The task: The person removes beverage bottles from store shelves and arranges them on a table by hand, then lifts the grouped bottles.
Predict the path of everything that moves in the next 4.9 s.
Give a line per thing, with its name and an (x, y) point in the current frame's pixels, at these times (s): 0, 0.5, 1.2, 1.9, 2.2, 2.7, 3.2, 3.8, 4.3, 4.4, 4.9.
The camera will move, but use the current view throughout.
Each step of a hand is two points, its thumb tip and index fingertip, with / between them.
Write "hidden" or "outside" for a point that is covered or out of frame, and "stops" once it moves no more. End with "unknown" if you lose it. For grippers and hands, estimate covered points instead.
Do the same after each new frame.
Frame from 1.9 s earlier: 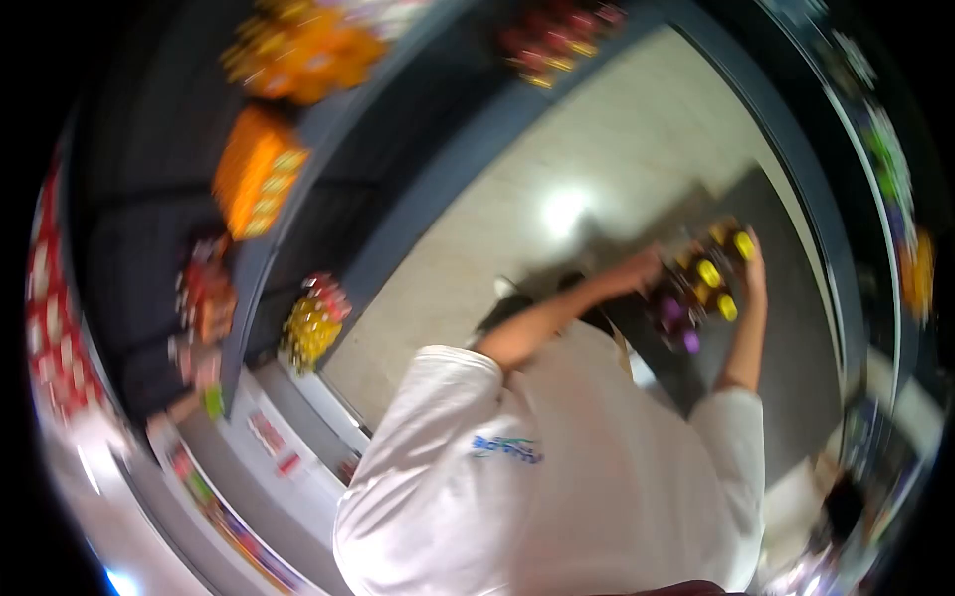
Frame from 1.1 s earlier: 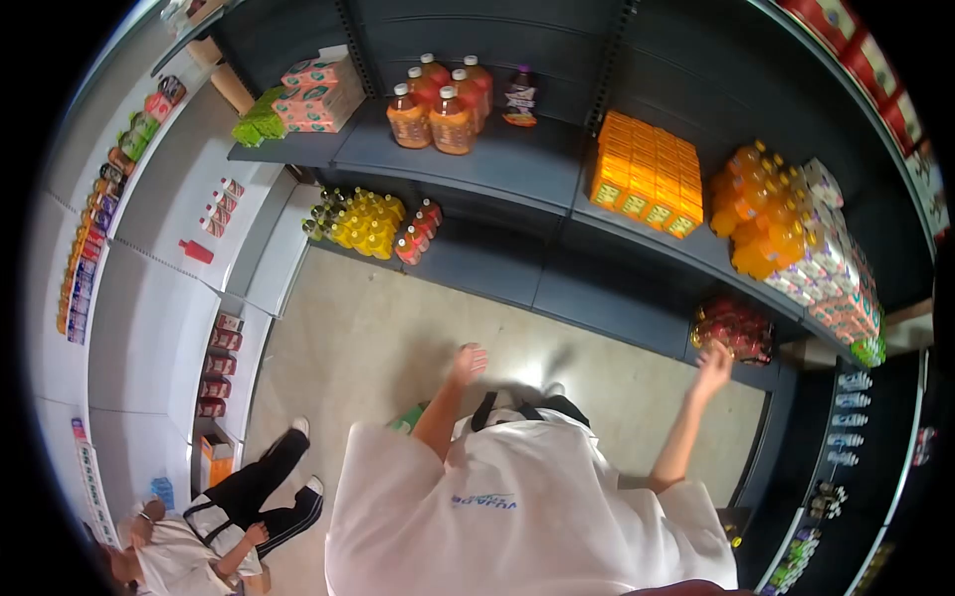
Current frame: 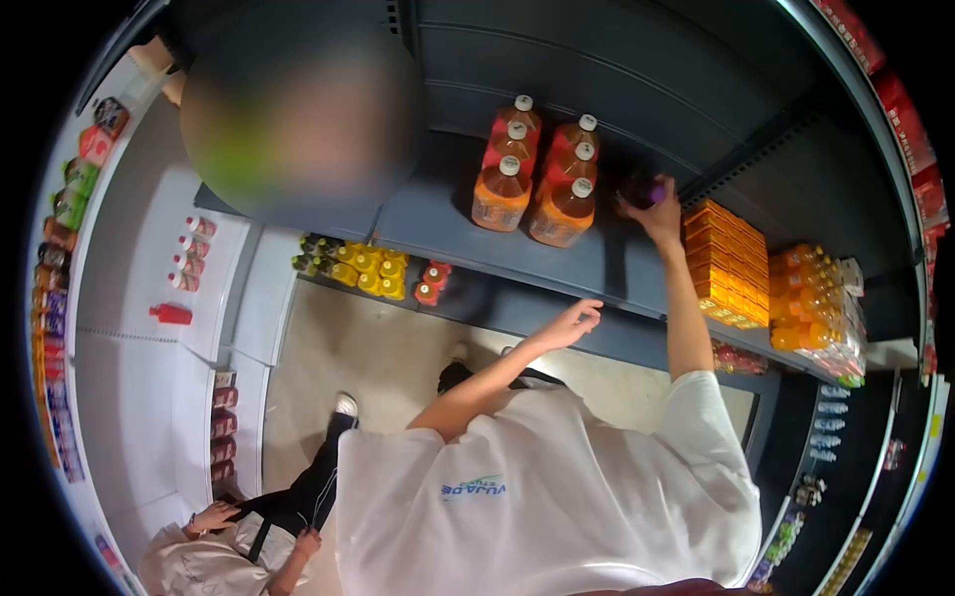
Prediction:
dark drink bottle with purple cap: (642, 191) (621, 357) (632, 528) (740, 570) (749, 583) (732, 558) (729, 551) hidden hidden hidden hidden
left hand: (597, 320)/(602, 306) (619, 327)/(640, 345) (653, 529)/(636, 536) (742, 567)/(758, 565) (753, 574)/(764, 574) (744, 547)/(748, 541) (748, 536)/(747, 528) (703, 460)/(697, 456) (606, 419)/(603, 417) (589, 399)/(586, 395) (573, 276)/(552, 254)
right hand: (628, 202)/(656, 179) (625, 381)/(659, 360) (643, 529)/(647, 547) (743, 572)/(736, 578) (749, 580)/(743, 593) (742, 553)/(733, 563) (738, 546)/(730, 556) (794, 505)/(796, 502) (686, 395)/(685, 384) (664, 369)/(662, 357) (576, 230)/(597, 193)

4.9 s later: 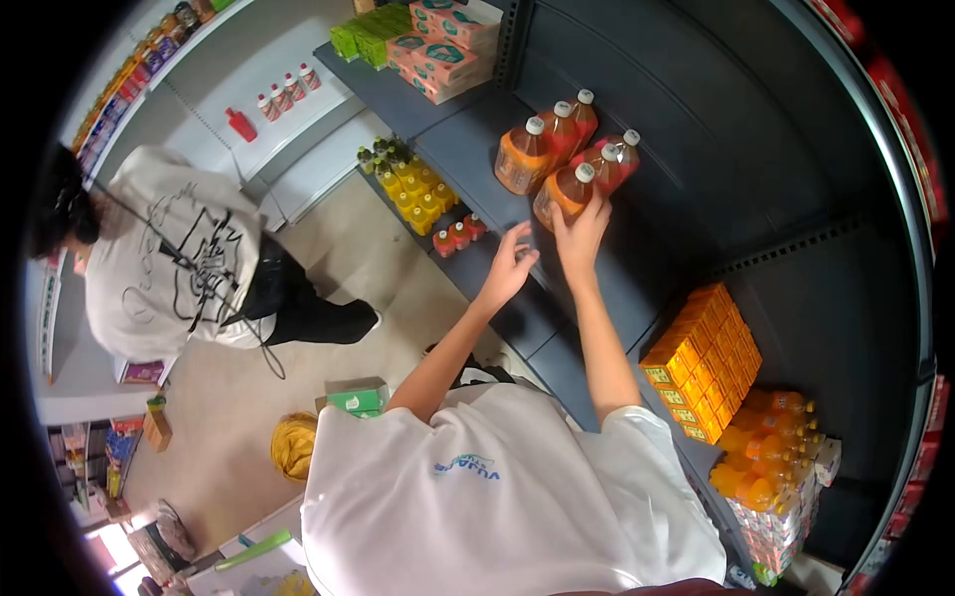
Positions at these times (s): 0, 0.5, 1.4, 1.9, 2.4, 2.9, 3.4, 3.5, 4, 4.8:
orange-label tea bottle with white cap: (566, 197) (561, 267) (432, 582) outside outside outside outside stops
orange-label tea bottle with white cap: (522, 159) (522, 159) (522, 159) (522, 159) (522, 159) (522, 159) (522, 159) (522, 159) (522, 159) (507, 141)
left hand: (535, 254)/(529, 223) (544, 282)/(555, 224) (438, 573)/(455, 595) outside outside outside (526, 578)/(532, 570) (529, 548)/(537, 539) (442, 377)/(448, 376) (471, 164)/(471, 144)
right hand: (557, 206)/(596, 183) (540, 279)/(585, 264) (442, 588)/(432, 586) outside outside outside (485, 587)/(477, 589) (503, 572)/(499, 570) (527, 435)/(532, 426) (490, 149)/(538, 133)

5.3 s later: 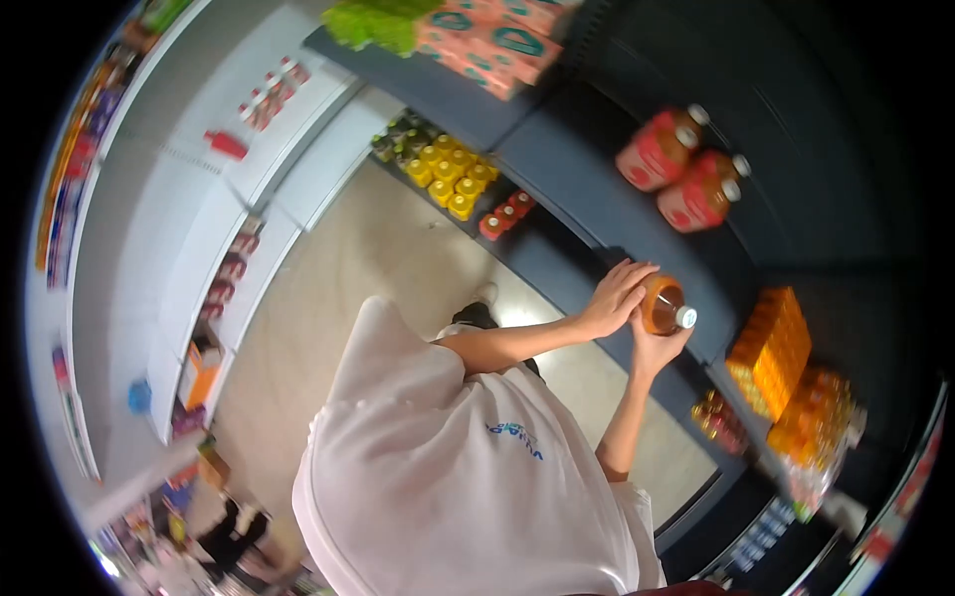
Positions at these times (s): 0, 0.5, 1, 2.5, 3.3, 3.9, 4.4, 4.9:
orange-label tea bottle with white cap: (661, 304) (565, 517) (589, 540) outside stops
pink-label tea bottle with white cap: (695, 203) (695, 203) (695, 203) (695, 203) (695, 203) (695, 203) (695, 203) (683, 223)
left hand: (644, 291)/(653, 263) (595, 519)/(584, 520) (612, 548)/(599, 538) outside (666, 582)/(669, 579) (638, 453)/(637, 442) (647, 318)/(643, 296) (672, 247)/(665, 238)
right hand: (639, 305)/(679, 305) (569, 513)/(566, 530) (606, 550)/(591, 558) outside outside (646, 477)/(655, 457) (705, 247)/(742, 232) (670, 239)/(713, 220)

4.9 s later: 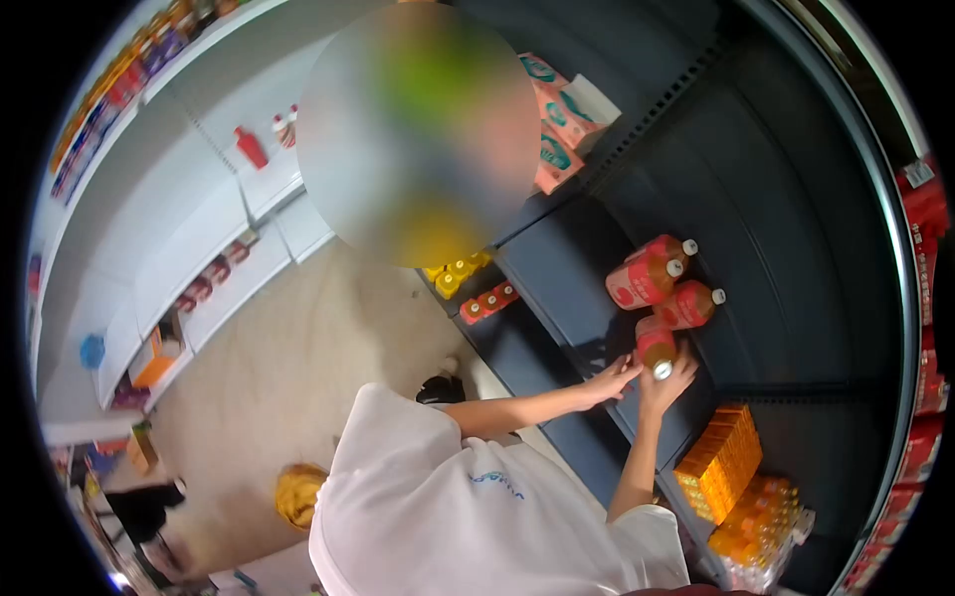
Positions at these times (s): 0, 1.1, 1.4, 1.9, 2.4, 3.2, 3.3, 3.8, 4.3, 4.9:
pink-label tea bottle with white cap: (655, 344) outside outside outside outside outside stops
left hand: (641, 366)/(636, 355) outside outside outside outside outside outside outside/(595, 594) (566, 498)/(566, 489) (614, 335)/(617, 331)
right hand: (641, 358)/(682, 344) outside outside outside outside outside outside outside (613, 499)/(620, 492) (637, 293)/(677, 283)

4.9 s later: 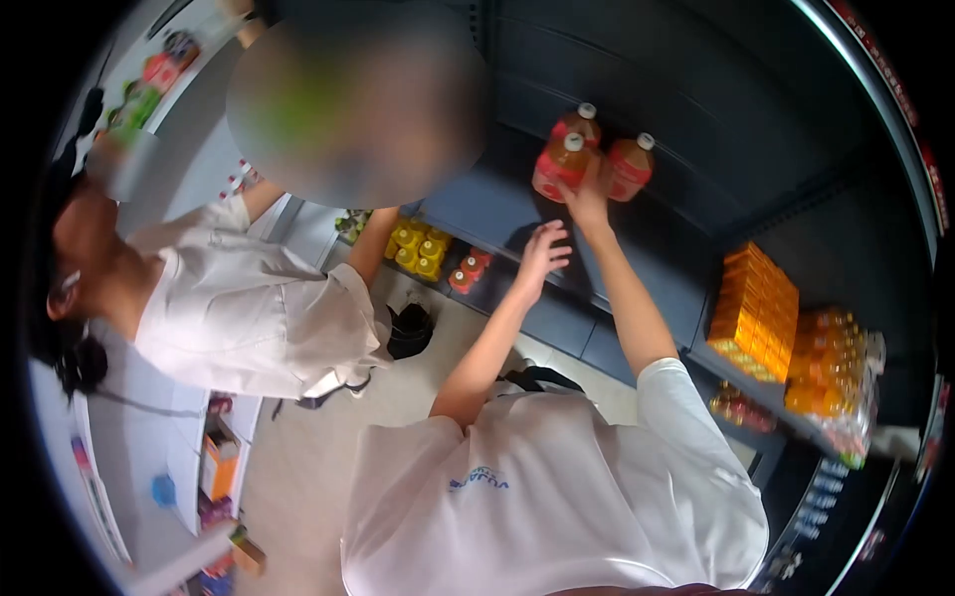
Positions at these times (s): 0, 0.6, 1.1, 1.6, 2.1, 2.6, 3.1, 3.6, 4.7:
pink-label tea bottle with white cap: (561, 168) (635, 327) (665, 524) (676, 590) outside outside outside stops
left hand: (550, 227)/(559, 224) (632, 315)/(649, 326) (680, 529)/(660, 528) (685, 592)/(669, 590) outside outside outside (768, 558)/(769, 553) (674, 367)/(671, 362)
right hand: (555, 178)/(587, 147) (623, 356)/(665, 339) (657, 534)/(668, 542) (680, 589)/outside outside outside outside (775, 563)/(783, 569) (691, 242)/(698, 216)

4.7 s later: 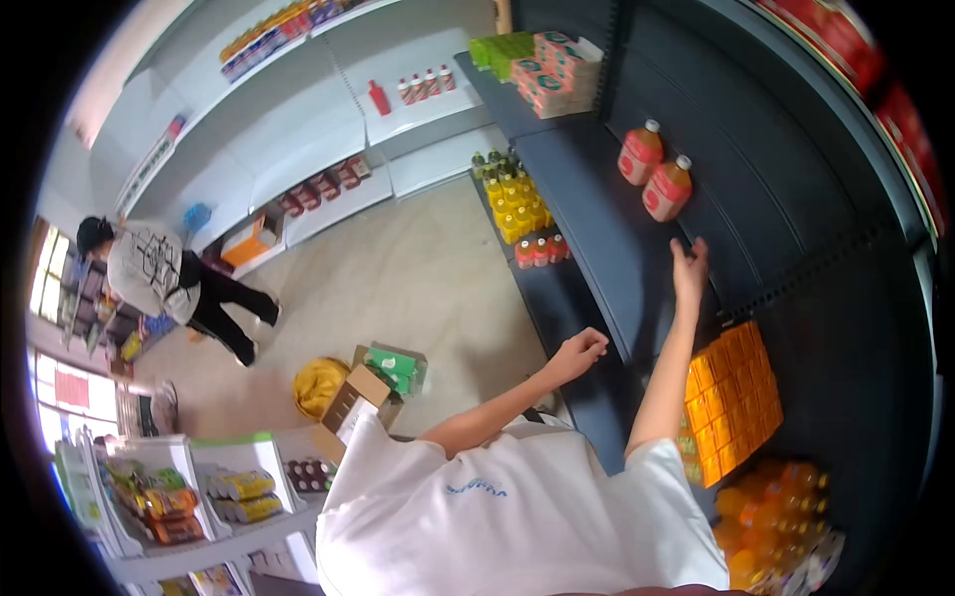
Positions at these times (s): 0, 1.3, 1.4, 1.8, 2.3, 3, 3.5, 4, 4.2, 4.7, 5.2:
pink-label tea bottle with white cap: (667, 189) (608, 294) (586, 342) (477, 509) (478, 579) outside outside outside outside hidden hidden
left hand: (601, 344)/(603, 343) (600, 270)/(613, 295) (597, 315)/(599, 346) (503, 516)/(480, 517) (495, 593)/(473, 584) outside outside outside outside (520, 533)/(531, 519) (538, 345)/(542, 350)
right hand: (674, 239)/(700, 237) (573, 293)/(625, 295) (557, 341)/(606, 345) (462, 506)/(475, 536) (481, 585)/outside outside outside outside outside outside (575, 332)/(582, 323)

